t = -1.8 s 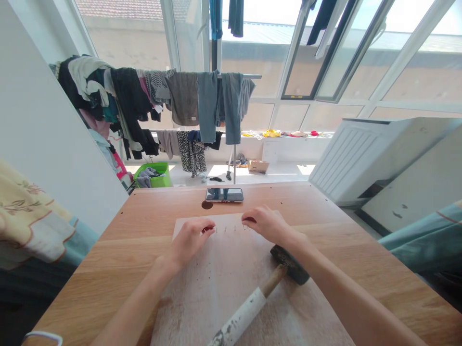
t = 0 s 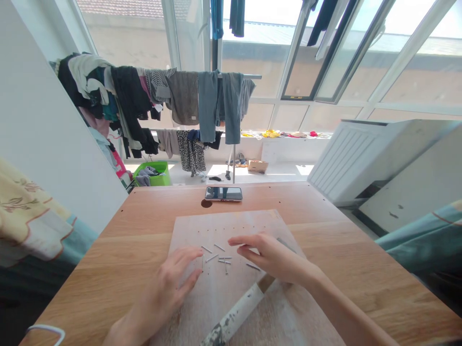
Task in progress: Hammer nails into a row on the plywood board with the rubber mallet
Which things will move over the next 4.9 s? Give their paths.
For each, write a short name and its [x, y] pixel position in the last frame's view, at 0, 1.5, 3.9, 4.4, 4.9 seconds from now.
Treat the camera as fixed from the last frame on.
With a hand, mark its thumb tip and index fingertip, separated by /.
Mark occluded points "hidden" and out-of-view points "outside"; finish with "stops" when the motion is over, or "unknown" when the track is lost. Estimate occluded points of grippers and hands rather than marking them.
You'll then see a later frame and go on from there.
rubber mallet: [266, 283] [266, 283] hidden [314, 269] hidden
steel nail: hidden hidden [229, 237] [268, 231] [267, 231]
left hand: [196, 271]/[203, 256] [110, 319]/[114, 296] [236, 240]/[242, 240] [272, 233]/[280, 234] [274, 234]/[280, 231]
right hand: [242, 248]/[231, 245] [267, 289]/[258, 267] unknown

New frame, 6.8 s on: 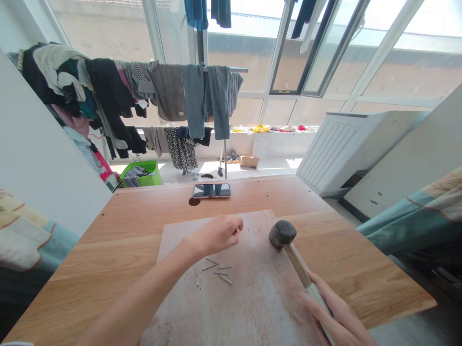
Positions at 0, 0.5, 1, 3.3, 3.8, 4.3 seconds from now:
rubber mallet: [295, 261] [295, 261] [293, 256] hidden hidden [284, 263]
steel nail: [239, 230] [250, 226] stops
steel nail: [225, 268] [225, 268] [225, 268] [226, 265] [235, 231] [234, 227]
left hand: [234, 236]/[239, 238] [246, 228]/[249, 234] [247, 230]/[252, 227] [222, 258]/[223, 261] [231, 234]/[234, 240] [237, 231]/[244, 223]
right hand: [305, 295]/[298, 272] [304, 293]/[300, 273] [297, 283]/[296, 265] unknown

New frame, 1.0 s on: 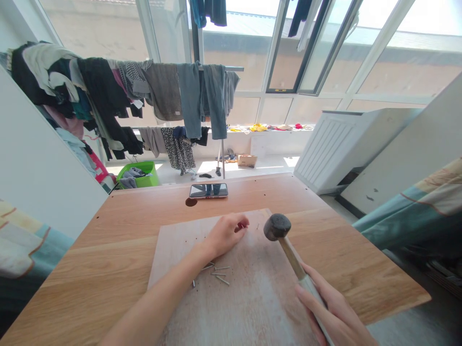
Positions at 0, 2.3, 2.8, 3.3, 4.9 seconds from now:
rubber mallet: [290, 255] hidden hidden [281, 262] hidden
steel nail: [222, 268] [224, 265] [232, 230] [231, 226] [235, 230]
left hand: [244, 229]/[250, 227] [219, 258]/[220, 261] [228, 234]/[232, 240] [235, 231]/[242, 222] [207, 257]/[212, 260]

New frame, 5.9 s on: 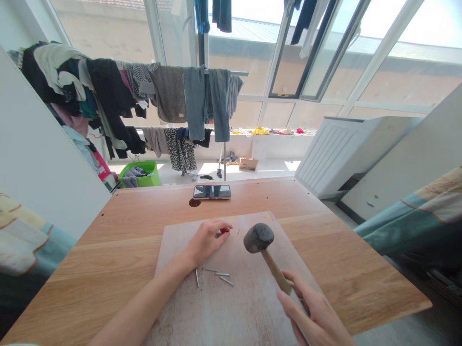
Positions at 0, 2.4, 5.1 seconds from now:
rubber mallet: [273, 266] [260, 272] hidden
steel nail: [209, 270] [213, 234] [217, 236]
steel nail: [222, 275] [222, 275] [204, 236]
left hand: [228, 233]/[233, 231] [218, 234]/[223, 234] [207, 236]/[210, 237]
right hand: [278, 287]/[271, 275] [269, 294]/[262, 280] unknown

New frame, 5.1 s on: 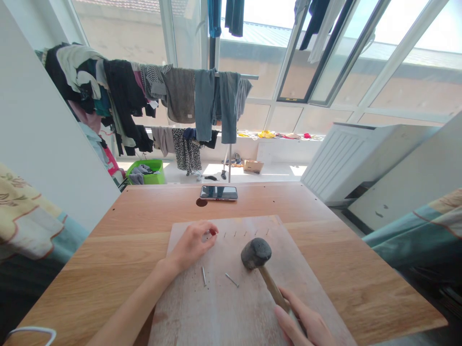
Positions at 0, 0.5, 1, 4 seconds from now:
steel nail: [232, 280] [232, 280] [232, 280] [203, 237]
left hand: [215, 235]/[218, 236] [214, 236]/[218, 236] [214, 237]/[219, 227] [205, 237]/[208, 235]

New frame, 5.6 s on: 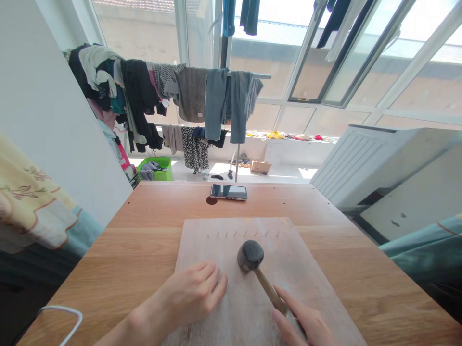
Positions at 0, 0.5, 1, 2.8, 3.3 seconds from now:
rubber mallet: hidden hidden [259, 274] [298, 291] [298, 291]
plywood board: [246, 283] [246, 283] [246, 283] [245, 282] [314, 263]
steel nail: [216, 276] [201, 234] [205, 235] [212, 234] [212, 234]
left hand: [217, 283]/[225, 281] [206, 232]/[208, 232] [205, 236]/[208, 236] unknown

